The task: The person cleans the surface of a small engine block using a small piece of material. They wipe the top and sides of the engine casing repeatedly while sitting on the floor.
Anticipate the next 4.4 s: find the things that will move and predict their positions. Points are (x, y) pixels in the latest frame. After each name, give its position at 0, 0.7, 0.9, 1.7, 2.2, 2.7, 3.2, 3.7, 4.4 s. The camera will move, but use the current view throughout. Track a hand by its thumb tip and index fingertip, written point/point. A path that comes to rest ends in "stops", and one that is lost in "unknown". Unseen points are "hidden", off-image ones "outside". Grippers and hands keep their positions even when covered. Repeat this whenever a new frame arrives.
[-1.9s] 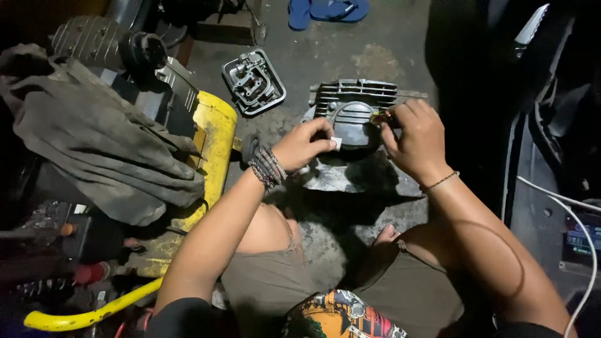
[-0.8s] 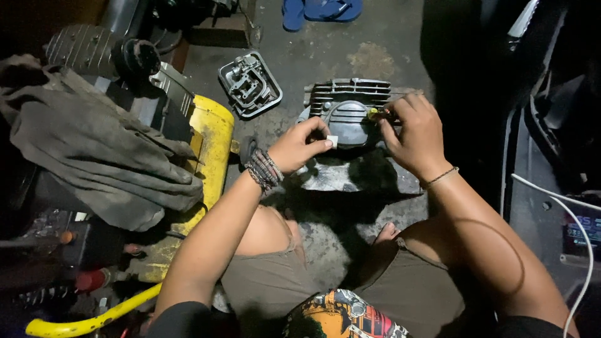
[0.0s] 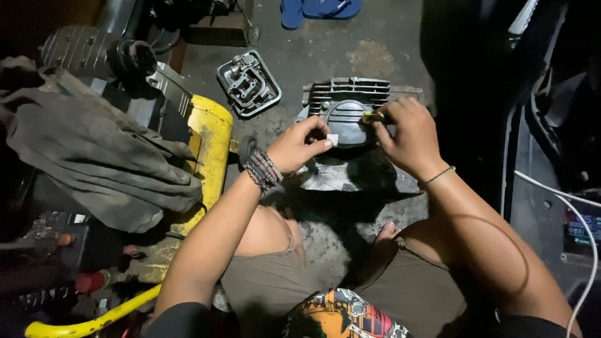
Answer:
small yellow and red squeeze tube: (373, 116) (373, 118) (374, 117) (385, 109) (362, 117) (361, 116) (362, 114) (384, 104) (357, 134)
left hand: (330, 144)/(328, 135) (330, 142)/(329, 132) (330, 141)/(330, 129) (328, 142)/(328, 130) (330, 145)/(329, 133) (330, 146)/(329, 135) (329, 144)/(328, 133) (326, 139)/(326, 127) (337, 144)/(335, 124)
right hand: (378, 125)/(382, 117) (378, 128)/(380, 117) (378, 126)/(382, 117) (384, 117)/(392, 112) (360, 124)/(368, 116) (360, 120)/(366, 115) (362, 120)/(371, 114) (381, 107)/(384, 107) (358, 139)/(360, 131)

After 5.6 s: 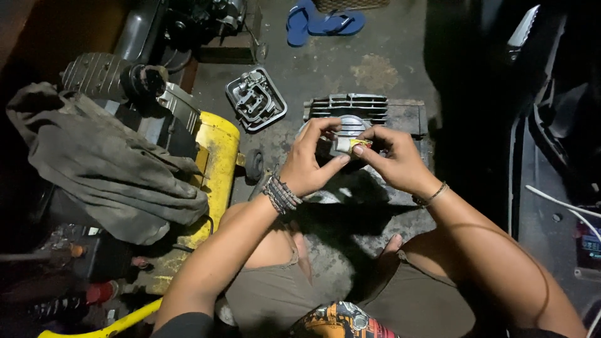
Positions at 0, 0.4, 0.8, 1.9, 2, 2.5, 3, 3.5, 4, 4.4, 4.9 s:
small yellow and red squeeze tube: (361, 145) (359, 145) (358, 145) (360, 151) (358, 153) (360, 154) (380, 154) (385, 171) (392, 177) (383, 180) (383, 181)
small white tube cap: (343, 145) (341, 144) (342, 145) (343, 152) (344, 154) (345, 153) (366, 157) (374, 172) (382, 177) stops
left hand: (347, 155)/(339, 121) (341, 151)/(339, 129) (336, 148)/(335, 139) (336, 148)/(335, 146) (337, 150)/(336, 147) (341, 156)/(339, 143) (319, 136)/(319, 128) (318, 148)/(317, 141) (317, 171)/(317, 171) stops
right hand: (356, 151)/(356, 144) (357, 150)/(356, 145) (357, 151)/(355, 146) (355, 157)/(354, 155) (355, 159)/(355, 155) (360, 160)/(358, 152) (383, 158)/(384, 154) (394, 177)/(402, 170) (396, 174)/(410, 172) (389, 177)/(398, 173) (415, 159)/(418, 146)

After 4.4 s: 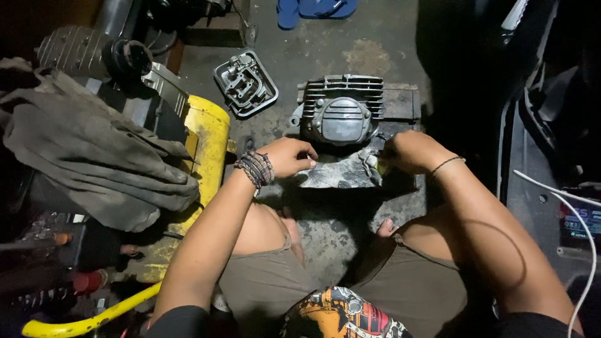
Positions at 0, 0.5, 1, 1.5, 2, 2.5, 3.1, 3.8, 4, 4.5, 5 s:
thin metal rod tool: (385, 137) (392, 138) (397, 139) (405, 132) (385, 122) (372, 123) (353, 120) (359, 121) (341, 124) (349, 123) (358, 122)
left hand: (313, 159)/(313, 157) (315, 158)/(314, 154) (312, 157)/(312, 148) (315, 161)/(313, 149) (313, 159)/(312, 148) (311, 160)/(311, 149) (312, 162)/(312, 150) (313, 151)/(312, 143) (316, 147)/(312, 143) (315, 143)/(304, 120) (315, 143)/(303, 108)
right hand: (386, 163)/(394, 158) (411, 145)/(414, 131) (413, 148)/(417, 138) (417, 134)/(416, 126) (404, 121)/(398, 118) (382, 124)/(383, 118) (362, 124)/(359, 120) (375, 130)/(370, 119) (352, 131)/(349, 125) (364, 130)/(360, 124) (372, 128)/(372, 126)

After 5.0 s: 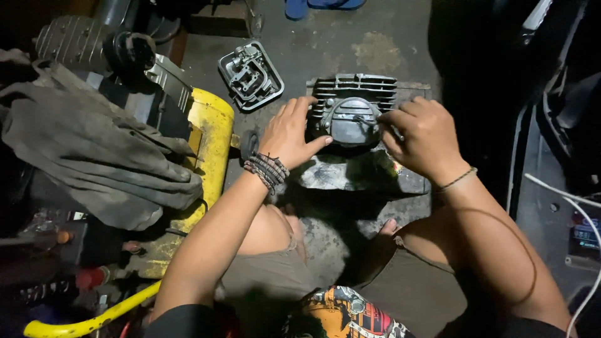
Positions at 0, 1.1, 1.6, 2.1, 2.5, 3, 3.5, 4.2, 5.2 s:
thin metal rod tool: (372, 119) (381, 130) (373, 124) (364, 123) (365, 123) (363, 120) (365, 119) (359, 118) (374, 112)
right hand: (387, 126)/(386, 124) (396, 131)/(396, 129) (388, 127)/(391, 125) (379, 127)/(382, 126) (375, 121)/(376, 124) (377, 118)/(380, 123) (379, 122)/(385, 126) (371, 118)/(372, 119) (387, 114)/(395, 118)

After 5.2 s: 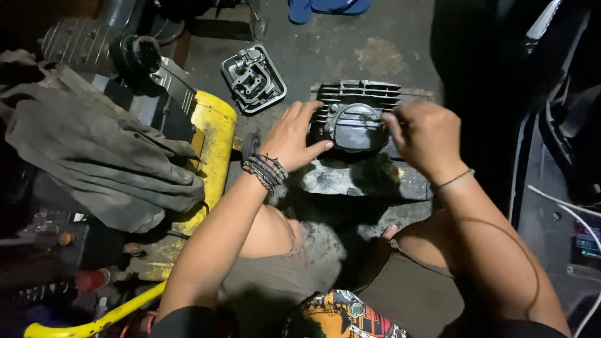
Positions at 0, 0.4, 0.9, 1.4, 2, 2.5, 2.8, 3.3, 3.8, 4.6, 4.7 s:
thin metal rod tool: (377, 116) (379, 121) (378, 121) (352, 126) (354, 125) (361, 121) (381, 125) (382, 127) (385, 125) (385, 118) (371, 118)
right hand: (390, 118)/(398, 122) (393, 121)/(400, 126) (392, 121)/(398, 126) (365, 124)/(369, 126) (366, 123)/(376, 128) (374, 123)/(380, 124) (396, 125)/(404, 129) (397, 128)/(403, 131) (400, 125)/(403, 127) (400, 119)/(407, 123) (384, 122)/(390, 125)

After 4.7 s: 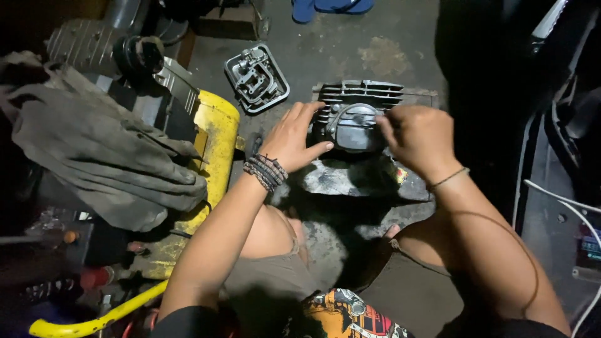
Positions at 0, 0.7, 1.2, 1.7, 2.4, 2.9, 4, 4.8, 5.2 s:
thin metal rod tool: (372, 118) (372, 120) (355, 128) (357, 123) (379, 124) (390, 125) (389, 123) (381, 120) (385, 124)
right hand: (385, 123)/(392, 125) (383, 121)/(394, 127) (366, 129)/(373, 130) (370, 123)/(379, 127) (393, 126)/(403, 128) (403, 129)/(412, 132) (404, 127)/(412, 131) (396, 119)/(399, 121) (399, 125)/(401, 126)

